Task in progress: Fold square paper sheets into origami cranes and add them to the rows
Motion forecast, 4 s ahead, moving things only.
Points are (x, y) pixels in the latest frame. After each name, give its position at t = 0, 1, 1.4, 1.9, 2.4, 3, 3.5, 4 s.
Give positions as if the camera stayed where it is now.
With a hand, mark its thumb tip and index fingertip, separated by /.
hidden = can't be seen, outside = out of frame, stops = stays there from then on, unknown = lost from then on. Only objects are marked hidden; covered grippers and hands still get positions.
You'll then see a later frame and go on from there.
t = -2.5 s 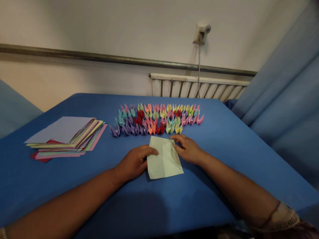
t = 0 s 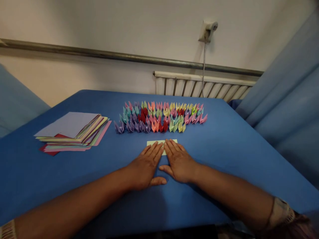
light green paper sheet: (163, 147) (163, 147) (164, 138) (161, 139) (164, 144) (165, 145) (164, 147) (162, 151)
left hand: (166, 184)/(166, 150) (158, 149)/(157, 136) (156, 141)/(156, 138) (155, 141)/(156, 137) (159, 147)/(159, 145) (159, 151)/(158, 150) (159, 147)/(154, 148) (158, 145)/(157, 140)
right hand: (159, 169)/(164, 145) (171, 147)/(172, 144) (173, 141)/(174, 139) (172, 142)/(170, 144) (165, 149)/(170, 146) (163, 149)/(161, 152) (165, 161)/(159, 153) (166, 146)/(168, 151)

